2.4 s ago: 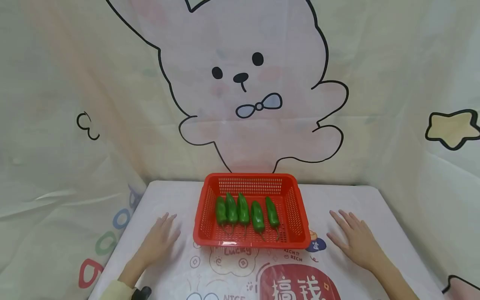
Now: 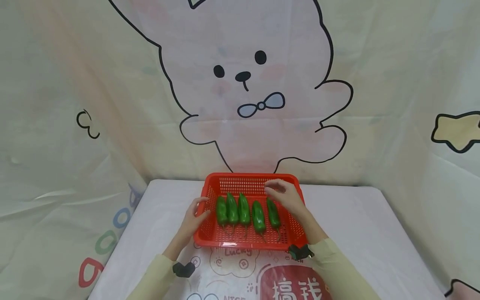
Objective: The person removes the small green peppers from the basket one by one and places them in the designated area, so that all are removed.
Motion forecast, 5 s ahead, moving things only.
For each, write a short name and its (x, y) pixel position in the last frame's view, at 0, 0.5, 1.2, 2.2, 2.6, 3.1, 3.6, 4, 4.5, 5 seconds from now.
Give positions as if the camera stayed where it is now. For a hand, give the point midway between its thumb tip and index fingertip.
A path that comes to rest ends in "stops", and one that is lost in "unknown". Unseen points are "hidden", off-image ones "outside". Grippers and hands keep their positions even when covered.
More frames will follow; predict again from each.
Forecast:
small green pepper: (274, 214) (274, 214) (274, 214) (274, 214) (273, 214) (273, 214) (267, 207) (262, 195) (260, 190) (266, 190)
right hand: (269, 188) (267, 184) (266, 191) (268, 201) (268, 202) (269, 203) (265, 194) (261, 180) (263, 175) (270, 173)

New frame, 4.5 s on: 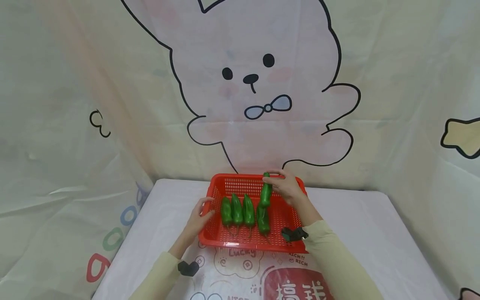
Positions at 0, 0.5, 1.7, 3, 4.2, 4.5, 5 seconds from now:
small green pepper: (266, 191) (272, 191) (298, 194) (332, 207) (323, 215) stops
right hand: (269, 176) (276, 175) (307, 178) (335, 191) (325, 200) stops

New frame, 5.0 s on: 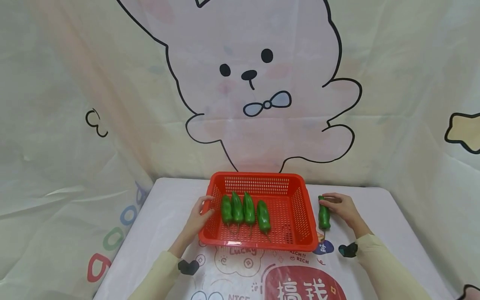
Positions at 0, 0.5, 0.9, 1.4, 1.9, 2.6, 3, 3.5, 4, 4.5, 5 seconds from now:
right hand: (326, 199) (328, 199) (331, 199) (338, 195) (340, 196) (325, 199) (312, 199) (296, 201) (280, 197) (270, 178) (266, 172)

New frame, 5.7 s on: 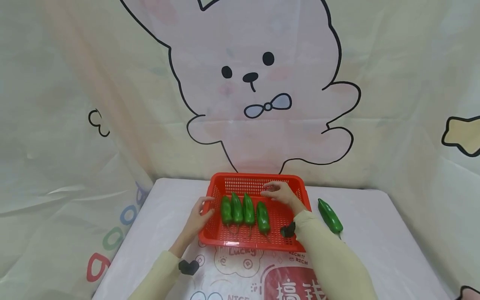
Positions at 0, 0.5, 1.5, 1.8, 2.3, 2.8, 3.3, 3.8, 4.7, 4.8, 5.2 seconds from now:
small green pepper: (263, 217) (263, 217) (263, 217) (262, 218) (262, 218) (261, 211) (260, 194) (259, 183) (269, 189) (270, 188) (275, 190)
right hand: (266, 191) (265, 199) (261, 210) (261, 212) (260, 211) (262, 201) (262, 185) (263, 177) (275, 180) (277, 179) (282, 179)

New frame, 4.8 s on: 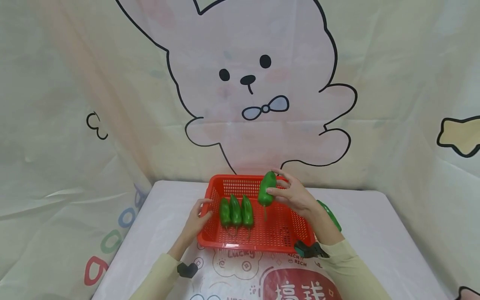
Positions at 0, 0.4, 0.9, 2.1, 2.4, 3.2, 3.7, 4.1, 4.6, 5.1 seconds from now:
small green pepper: (268, 189) (273, 191) (284, 195) (331, 212) (341, 214) (350, 215) (346, 214) stops
right hand: (274, 180) (280, 180) (291, 187) (339, 203) (349, 206) (357, 211) (352, 210) (350, 211) (349, 212) (357, 205)

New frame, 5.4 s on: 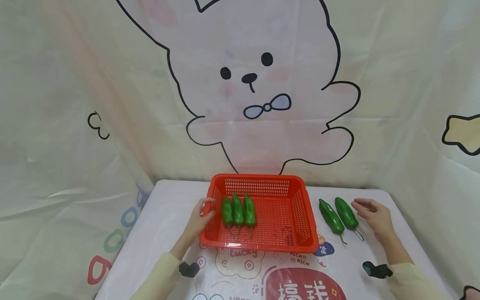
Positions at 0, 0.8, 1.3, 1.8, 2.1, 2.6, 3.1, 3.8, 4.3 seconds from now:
right hand: (359, 204) (333, 208) (319, 208) (303, 205) (291, 202) (276, 195) (264, 179) (256, 176) (250, 191)

